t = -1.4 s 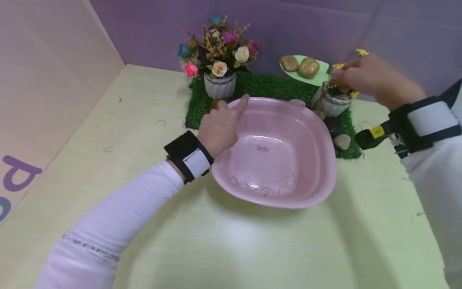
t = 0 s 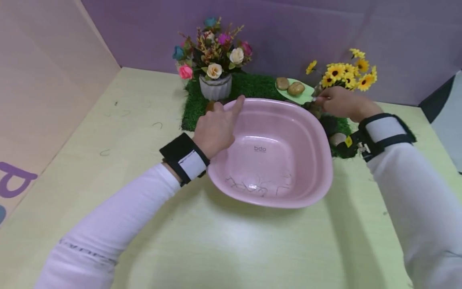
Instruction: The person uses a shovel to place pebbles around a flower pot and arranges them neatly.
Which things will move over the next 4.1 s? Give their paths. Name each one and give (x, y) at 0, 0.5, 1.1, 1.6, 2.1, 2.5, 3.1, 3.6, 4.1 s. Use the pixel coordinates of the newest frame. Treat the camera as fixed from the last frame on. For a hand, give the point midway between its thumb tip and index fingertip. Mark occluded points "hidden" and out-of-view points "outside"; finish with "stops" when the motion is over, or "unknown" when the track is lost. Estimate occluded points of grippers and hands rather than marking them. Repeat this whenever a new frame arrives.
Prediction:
light green shovel: (300, 93) (300, 101) (301, 104) (300, 103) (298, 102) (297, 101) (300, 101) (306, 101) (302, 93)
small brown pebble: (282, 83) (279, 97) hidden hidden hidden hidden hidden hidden hidden
larger tan pebble: (296, 89) (293, 101) hidden hidden hidden hidden hidden hidden hidden
right hand: (314, 101) (312, 111) (312, 113) (309, 111) (307, 110) (308, 113) (318, 111) (328, 106) (332, 98)

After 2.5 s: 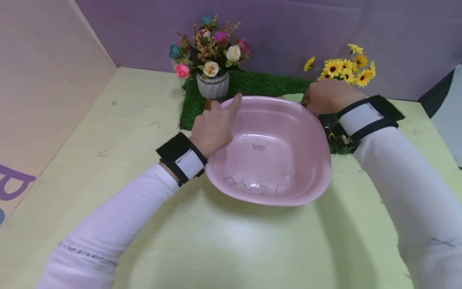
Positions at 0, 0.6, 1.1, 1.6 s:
light green shovel: (295, 98) (297, 99) (304, 98) (299, 90)
right hand: (306, 110) (316, 108) (326, 103) (330, 95)

